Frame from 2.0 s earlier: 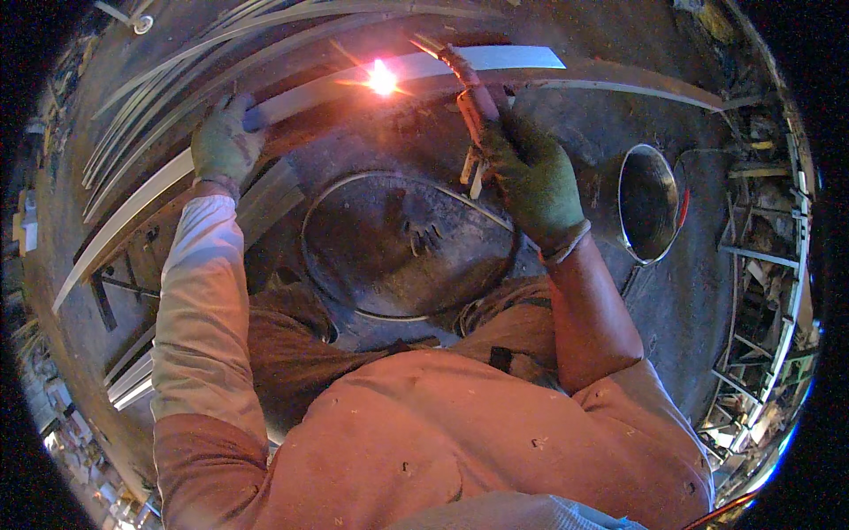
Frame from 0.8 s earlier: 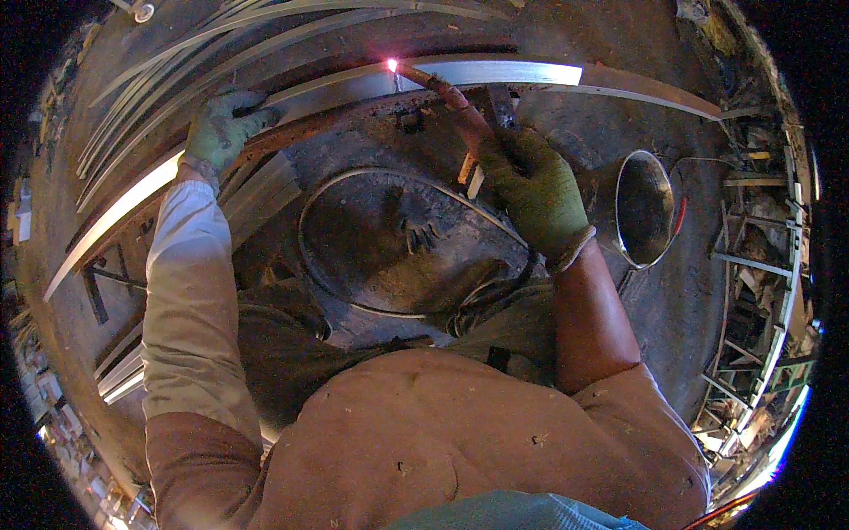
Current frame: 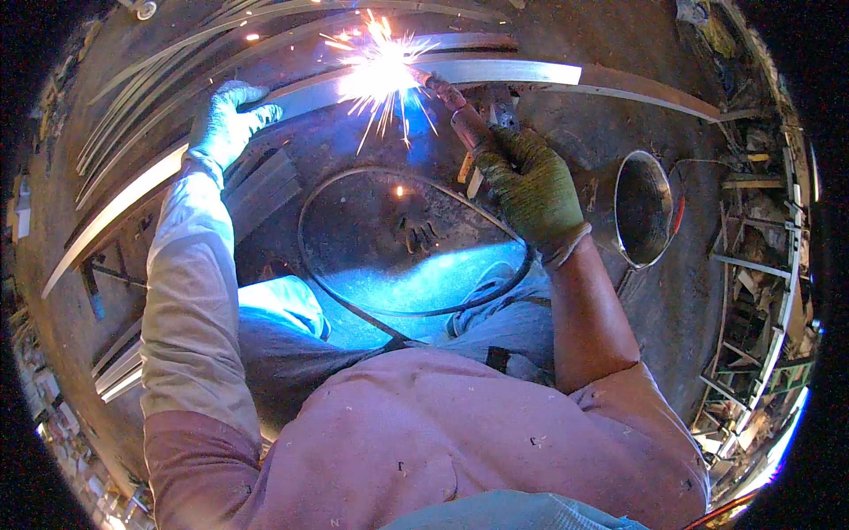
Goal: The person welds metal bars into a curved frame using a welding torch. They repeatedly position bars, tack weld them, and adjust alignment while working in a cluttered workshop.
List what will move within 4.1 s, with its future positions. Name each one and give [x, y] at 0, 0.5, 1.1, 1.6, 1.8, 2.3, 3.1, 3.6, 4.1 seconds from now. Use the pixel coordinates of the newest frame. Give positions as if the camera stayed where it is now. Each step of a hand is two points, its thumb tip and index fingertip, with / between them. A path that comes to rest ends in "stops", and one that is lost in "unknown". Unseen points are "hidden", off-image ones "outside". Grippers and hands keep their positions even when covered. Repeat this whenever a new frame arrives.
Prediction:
red-handled welding torch: [467, 122] [519, 131] [462, 174] [450, 164] [445, 156] [440, 191] stops
long welded metal bar: [308, 97] [305, 91] [296, 75] [295, 77] [291, 75] [277, 104] [246, 115] [206, 86] [190, 94]
left hand: [276, 111]/[260, 94] [275, 102]/[246, 76] [268, 108]/[240, 77] [187, 150]/[171, 139] [170, 161]/[160, 155] [151, 187]/[151, 186] [162, 155]/[166, 149] [134, 126]/[140, 121] [112, 123]/[141, 96]
right hand: [472, 151]/[467, 134] [530, 138]/[517, 134] [459, 161]/[469, 159] [447, 162]/[457, 153] [426, 161]/[433, 151] [549, 81]/[547, 64] [595, 96]/[591, 85] [645, 115]/[640, 107] [715, 192]/[715, 181]

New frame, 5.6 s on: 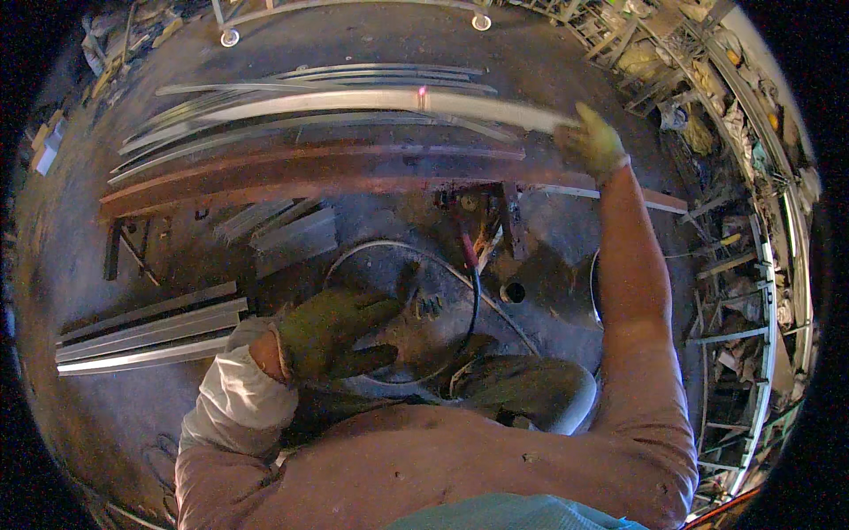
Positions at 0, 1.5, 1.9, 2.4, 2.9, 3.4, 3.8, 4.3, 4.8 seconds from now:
long welded metal bar: [356, 101] [300, 113] stops
long square metal tube: [153, 356] [153, 356] [153, 356] [145, 347] [139, 357] [122, 362] [121, 438] [130, 421] [162, 378]
left hand: [386, 355]/[405, 306] [203, 265]/[202, 248] [269, 350]/[265, 348] [268, 324]/[269, 322] [260, 347]/[253, 340] [164, 323]/[163, 311] [218, 358]/[254, 307] [165, 361]/[214, 310] [117, 343]/[131, 303]
right hand: [577, 103]/[569, 109] [515, 300]/[510, 285] [522, 298]/[518, 292] [519, 307]/[516, 294] [515, 297]/[512, 284] [467, 300]/[460, 282] [302, 404]/[220, 339] [370, 359]/[325, 266] [615, 209]/[604, 140]

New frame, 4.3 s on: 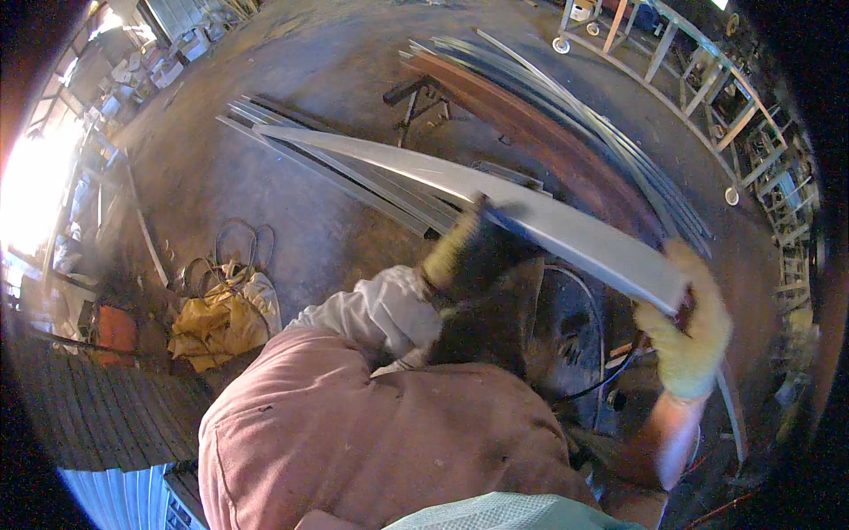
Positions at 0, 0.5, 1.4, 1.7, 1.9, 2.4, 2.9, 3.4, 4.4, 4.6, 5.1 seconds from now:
long square metal tube: [458, 182] [496, 196] [573, 178] [580, 200] [580, 191] [626, 216] [552, 153] [556, 144] [546, 132] stops
left hand: [473, 190]/[528, 206] [389, 139]/[425, 133] [604, 185]/[618, 220] [617, 217]/[620, 248] [617, 207]/[618, 228] [603, 189]/[602, 197] [532, 122]/[531, 132] [533, 136]/[521, 133] [487, 219]/[484, 208] [498, 224]/[502, 210] [482, 215]/[486, 211]
right hand: [640, 314]/[672, 251] [754, 347]/[767, 313] [722, 457]/[723, 445] [715, 481]/[719, 473] [710, 471]/[712, 462] [696, 363]/[696, 344] [589, 359]/[592, 339] [574, 374]/[584, 346] [565, 372]/[572, 356] stops

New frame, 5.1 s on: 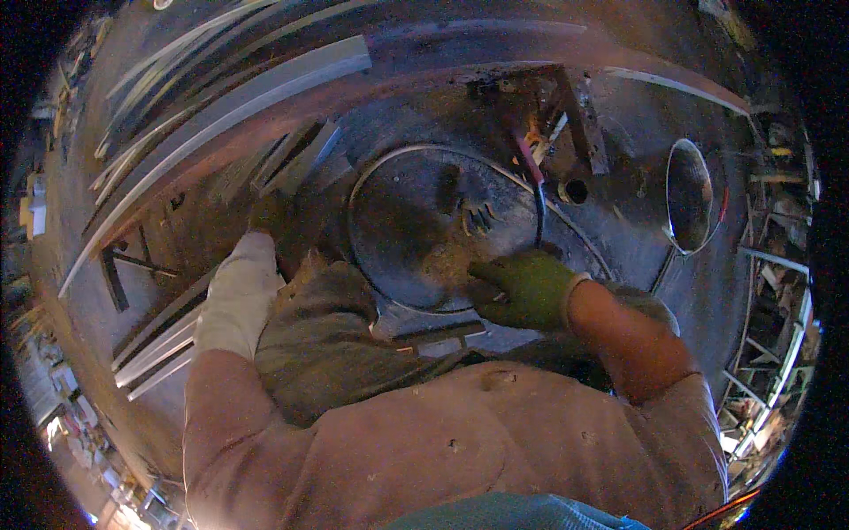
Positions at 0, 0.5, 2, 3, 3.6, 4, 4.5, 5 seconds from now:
long square metal tube: [199, 127] [199, 127] [206, 123] [201, 139] [199, 140] [206, 141] [228, 127] [253, 124]
short square metal tube: [302, 162] [354, 211] [723, 168] [728, 128] [549, 73] [505, 47] [514, 46] [496, 53]
left hand: [286, 205]/[286, 194] [326, 225]/[325, 218] [452, 77]/[416, 34] [340, 84]/[326, 47] [284, 101]/[251, 73] [286, 109]/[252, 78] [266, 120]/[246, 82] [294, 119]/[275, 73]
right hand: [482, 313]/[478, 275] [464, 328]/[454, 280] [724, 185]/[690, 169] [696, 208]/[690, 175] [597, 138]/[603, 104] [549, 69]/[542, 35] [506, 67]/[499, 16] [481, 74]/[465, 19]

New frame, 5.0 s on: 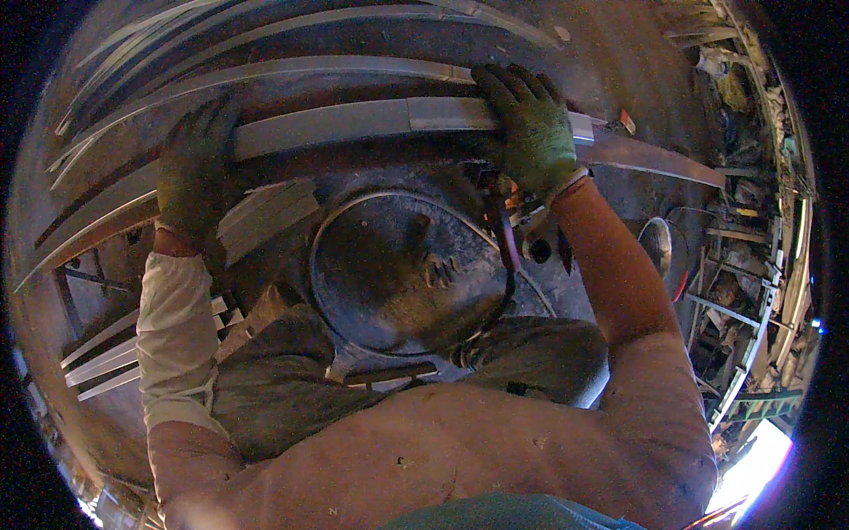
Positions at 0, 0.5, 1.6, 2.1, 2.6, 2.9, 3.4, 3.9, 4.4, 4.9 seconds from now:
long square metal tube: [206, 152] [209, 149] [139, 182] [152, 178] [202, 150] [189, 157] [193, 156] [173, 164] [173, 159] [165, 163]
short square metal tube: [497, 115] [535, 119] [524, 114] [533, 118] [509, 117] [503, 111] [500, 109] [504, 107] [499, 99] [506, 103]
left hand: [254, 155]/[238, 95] [254, 156]/[234, 95] [212, 162]/[193, 112] [171, 183]/[155, 141] [224, 182]/[200, 121] [400, 213]/[399, 155] [384, 186]/[391, 152] [393, 165]/[394, 137] [407, 161]/[397, 114] [432, 159]/[406, 98]
right hand: [474, 135]/[476, 69] [504, 141]/[511, 76] [492, 120]/[489, 73] [479, 132]/[487, 77] [459, 140]/[466, 72] [455, 124]/[456, 66] [443, 124]/[445, 67] [470, 115]/[496, 63] [496, 134]/[509, 118] [502, 145]/[517, 119]

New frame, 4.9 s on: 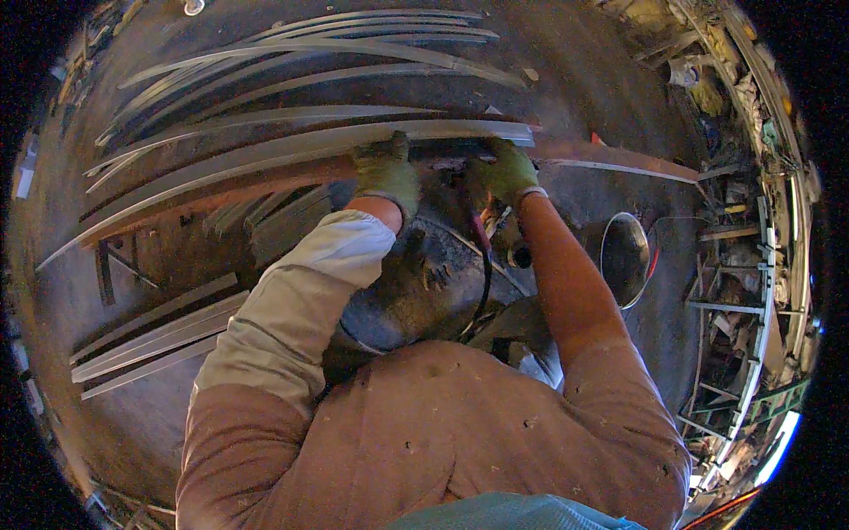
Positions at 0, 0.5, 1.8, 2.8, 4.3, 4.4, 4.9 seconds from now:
red-handled welding torch: [479, 232] [479, 232] [479, 232] [476, 229] [468, 158] stops
long square metal tube: [225, 164] [225, 170] [223, 166] [234, 160] [269, 149] stops
left hand: [416, 172]/[396, 132] [420, 167]/[411, 142] [421, 177]/[412, 141] [396, 182]/[399, 166] [398, 192]/[393, 170] [397, 191]/[393, 171] [394, 197]/[392, 173]
right hand: [468, 161]/[481, 142] [471, 145]/[485, 134] [378, 102]/[379, 78] [469, 267]/[478, 273] [488, 189]/[462, 159] [483, 187]/[455, 158] [474, 178]/[455, 160]

